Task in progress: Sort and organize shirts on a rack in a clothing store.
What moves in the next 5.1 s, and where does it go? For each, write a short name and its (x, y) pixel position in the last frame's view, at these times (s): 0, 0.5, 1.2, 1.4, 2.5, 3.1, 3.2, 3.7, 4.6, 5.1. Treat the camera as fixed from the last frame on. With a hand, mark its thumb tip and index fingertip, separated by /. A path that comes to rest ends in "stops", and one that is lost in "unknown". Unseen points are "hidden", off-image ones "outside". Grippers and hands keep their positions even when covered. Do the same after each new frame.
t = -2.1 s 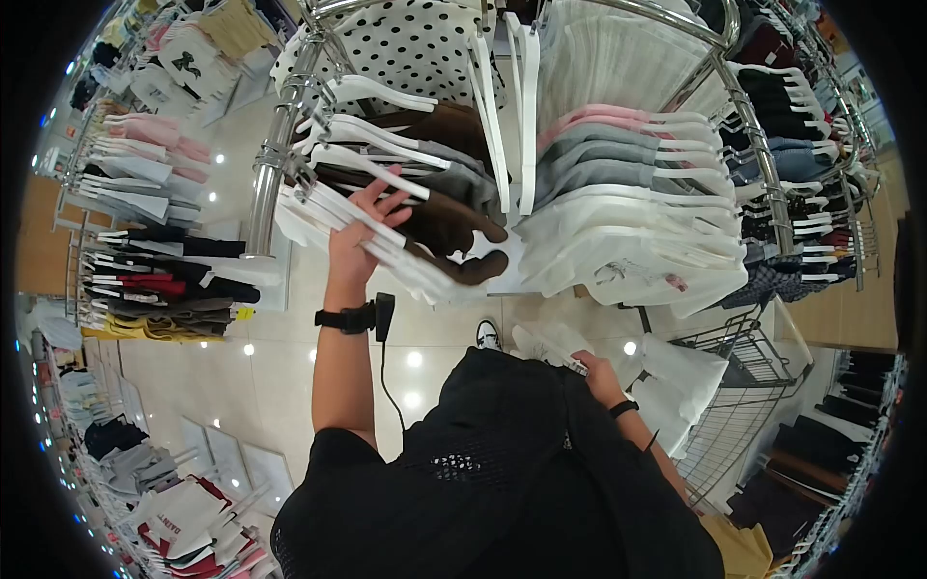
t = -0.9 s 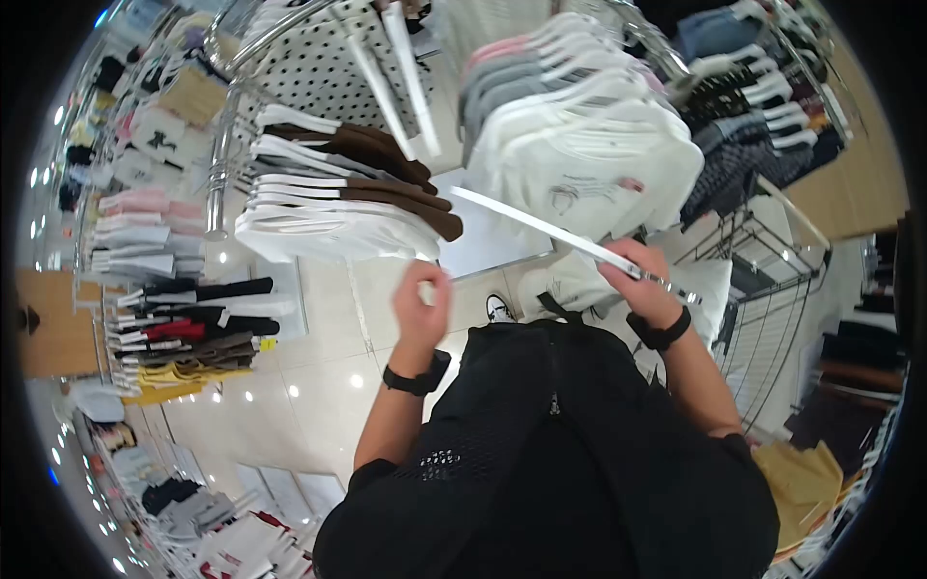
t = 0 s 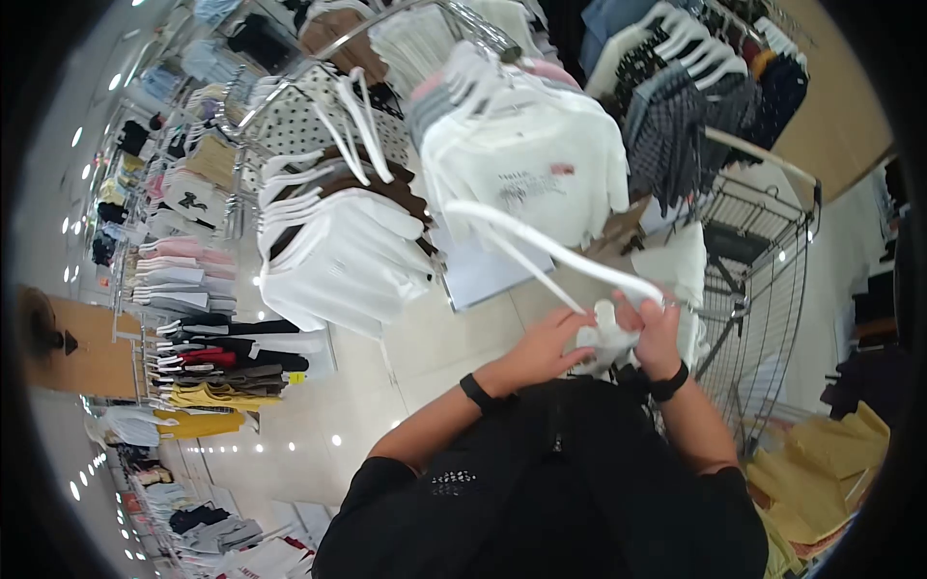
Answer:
white printed T-shirt: (605, 333) (516, 358) (443, 349) (427, 369) (470, 376) (541, 358) (561, 351) (572, 341) (463, 381) (442, 385)
white plastic hanger: (594, 271) (470, 288) (432, 312) (422, 318) (451, 360) (581, 310) (592, 314) (710, 261) (491, 360) (417, 377)
left hand: (590, 342)/(595, 319) (507, 390)/(507, 389) (372, 364)/(384, 354) (360, 376)/(373, 367) (434, 392)/(428, 387) (514, 401)/(504, 396) (539, 394)/(531, 388) (554, 370)/(544, 362) (404, 392)/(388, 397) (414, 384)/(409, 373)
right hand: (644, 294)/(617, 290) (518, 308)/(507, 302) (472, 336)/(479, 318) (462, 337)/(469, 322) (473, 365)/(480, 349) (589, 323)/(595, 318) (599, 325)/(603, 319) (718, 266)/(691, 282) (479, 362)/(500, 358) (429, 367)/(445, 361)

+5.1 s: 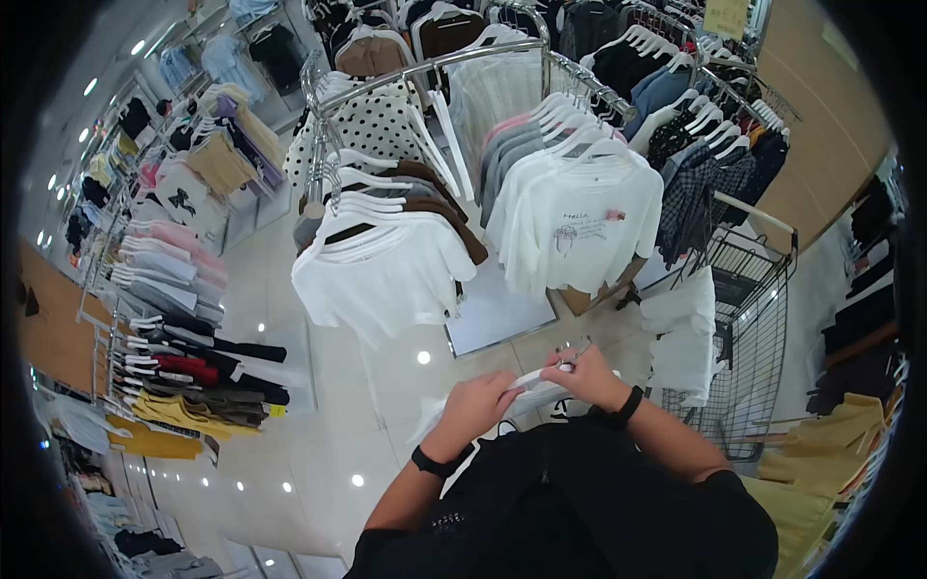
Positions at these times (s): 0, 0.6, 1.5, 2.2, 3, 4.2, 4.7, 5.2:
white printed T-shirt: (533, 397) (575, 341) (600, 210) (577, 225) stops
white plastic hanger: (539, 376) (588, 287) (611, 152) (594, 144) stops
white printed T-shirt: (681, 336) (681, 336) (681, 336) (681, 336) (681, 336) (760, 328) (767, 414) (723, 489)
left hand: (518, 391)/(512, 381) (559, 303)/(554, 296) (591, 161)/(583, 157) (486, 432)/(481, 432) (490, 432)/(492, 431) (565, 447)/(563, 448) (617, 405)/(619, 403) (615, 473)/(629, 454)
right hand: (543, 368)/(551, 366) (612, 305)/(619, 304) (632, 166)/(632, 162) (625, 336)/(626, 342) (659, 399)/(659, 399) (815, 323)/(811, 310) (844, 393)/(844, 371) (866, 453)/(871, 425)

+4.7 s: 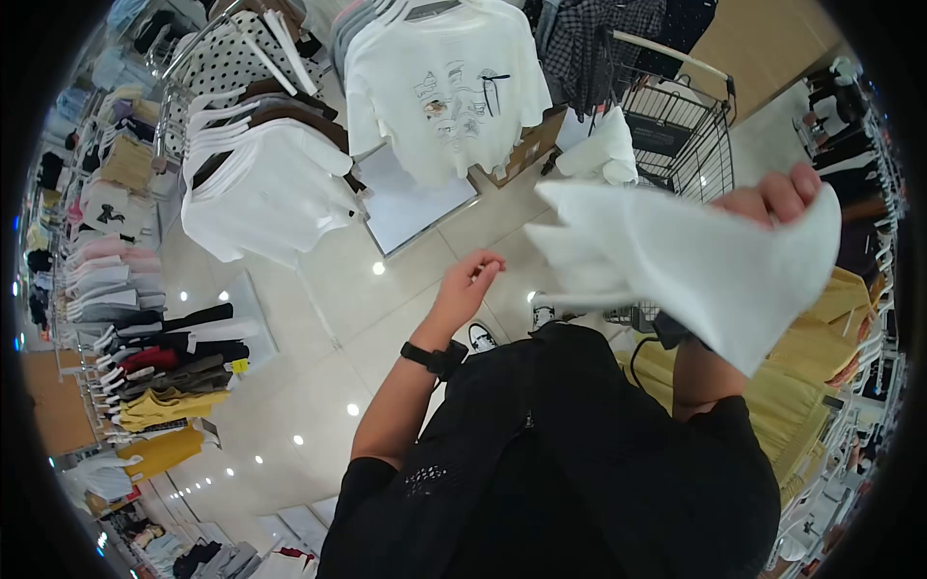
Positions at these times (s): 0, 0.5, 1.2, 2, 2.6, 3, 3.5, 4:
white printed T-shirt: (695, 261) (668, 359) (551, 249) (452, 280) (480, 313) (450, 281) (398, 222) (364, 249)
white plastic hanger: (290, 51) (290, 51) (290, 51) (290, 51) (290, 51) (290, 51) (290, 51) (280, 35)
left hand: (496, 264)/(501, 261) (513, 347)/(533, 323) (353, 272)/(358, 267) (429, 319)/(439, 312) (439, 305)/(446, 305) (396, 246)/(404, 245) (321, 215)/(330, 213) (276, 218)/(280, 231)
right hand: (816, 221)/(806, 176) (877, 350)/(883, 293) (751, 191)/(736, 177) (506, 300)/(507, 295) (448, 316)/(443, 309) (436, 253)/(434, 252) (305, 83)/(305, 85) (278, 67)/(289, 64)

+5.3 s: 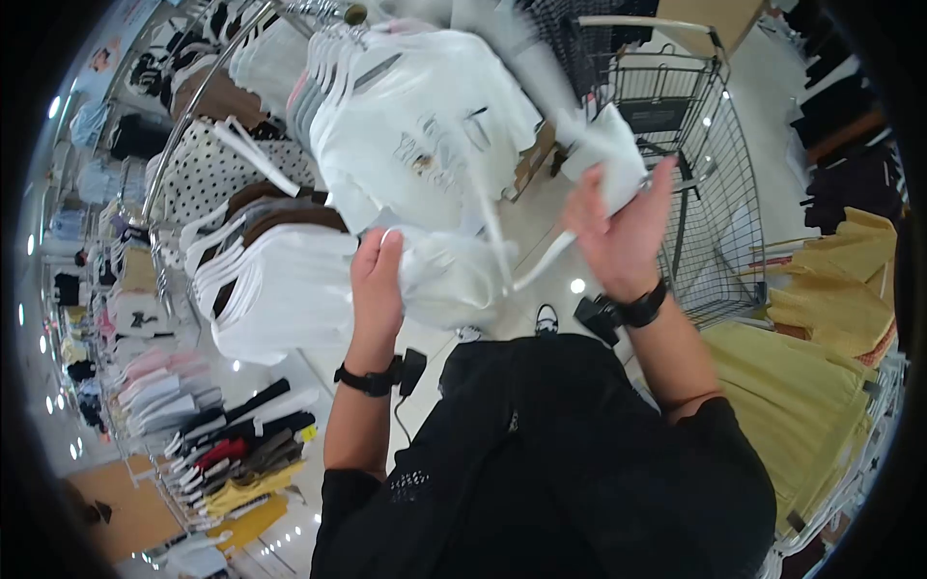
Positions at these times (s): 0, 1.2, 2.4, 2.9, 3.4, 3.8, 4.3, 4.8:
white printed T-shirt: (446, 278) (502, 261) (537, 295) (513, 257) (529, 196) (454, 252) (441, 274) (407, 295)
white plastic hanger: (579, 166) (574, 222) (573, 284) (562, 223) (488, 207) (455, 213) (403, 229) (358, 282)
left hand: (393, 228)/(407, 245) (420, 256)/(427, 265) (478, 287)/(476, 280) (487, 291)/(489, 281) (487, 273)/(481, 259) (427, 253)/(425, 243) (382, 276)/(375, 275) (352, 310)/(353, 302)
right hand: (653, 152)/(596, 172) (611, 184)/(595, 213) (572, 279)/(576, 276) (572, 227)/(567, 231) (501, 212)/(496, 188) (447, 186)/(464, 125) (384, 173)/(413, 158) (354, 239)/(334, 250)

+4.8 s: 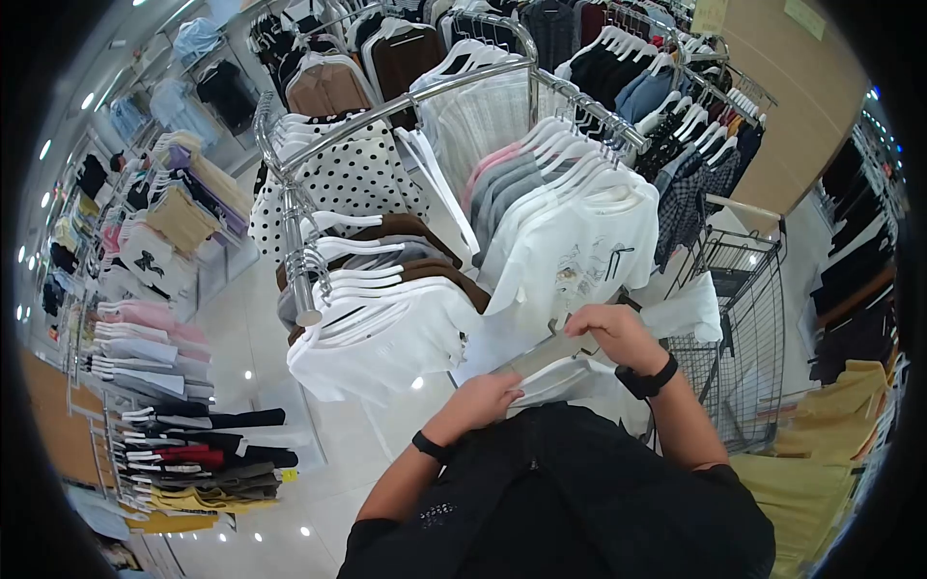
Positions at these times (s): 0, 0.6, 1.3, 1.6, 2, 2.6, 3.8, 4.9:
white printed T-shirt: (577, 388) (606, 335) (622, 247) (609, 227) (589, 253) stops
white plastic hanger: (558, 365) (603, 286) (618, 203) (600, 193) (587, 190) stops
white printed T-shirt: (688, 311) (688, 311) (688, 311) (688, 311) (688, 311) (689, 297) (547, 455) (562, 419)
left hand: (521, 388)/(516, 381) (558, 322)/(553, 318) (598, 229)/(590, 228) (576, 214)/(567, 205) (518, 319)/(509, 306) (519, 437)/(521, 434) (581, 469)/(567, 445) (492, 459)/(495, 450)
right hand: (592, 329)/(572, 331) (631, 283)/(628, 261) (649, 197)/(642, 189) (648, 200)/(649, 182) (681, 279)/(688, 263) (713, 284)/(711, 287) (595, 417)/(584, 415) (629, 363)/(618, 358)

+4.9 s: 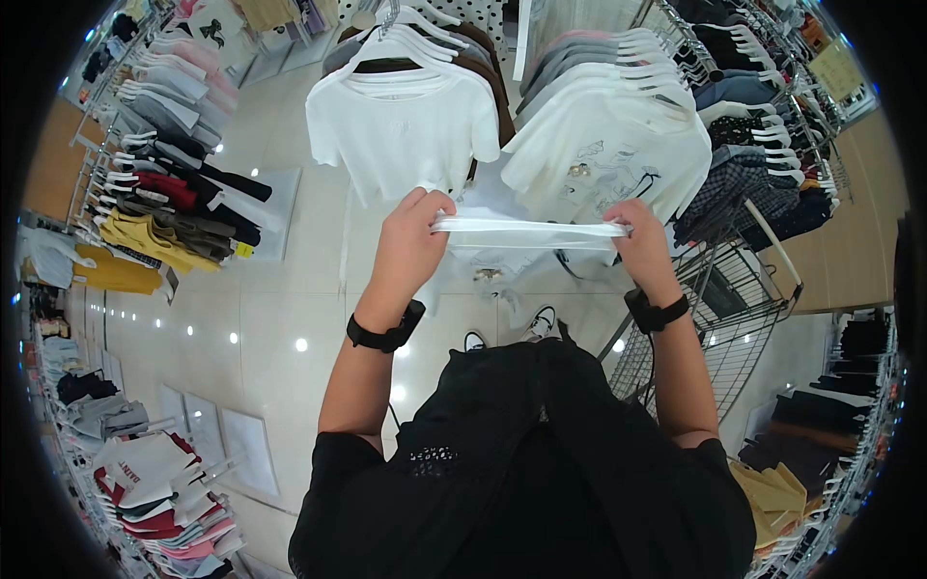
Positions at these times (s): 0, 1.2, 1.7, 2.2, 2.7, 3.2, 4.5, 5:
white printed T-shirt: (524, 249) (460, 200) (474, 110) (500, 95) (482, 83) (435, 131) (673, 264) (671, 256)
white plastic hanger: (521, 41) (521, 41) (520, 26) (573, 31) (649, 85) (589, 98) (645, 286) (632, 251)
left hand: (439, 220)/(448, 207) (431, 240)/(429, 248) (459, 189)/(454, 199) (447, 151)/(444, 166) (463, 137)/(468, 162) (453, 198)/(449, 230) (594, 252)/(576, 259) (556, 269)/(551, 261)
right hand: (617, 228)/(609, 214) (525, 137)/(523, 125) (513, 29)/(520, 27) (553, 73)/(554, 63) (688, 84)/(630, 66) (613, 99)/(571, 105) (649, 268)/(646, 275) (650, 230)/(649, 235)

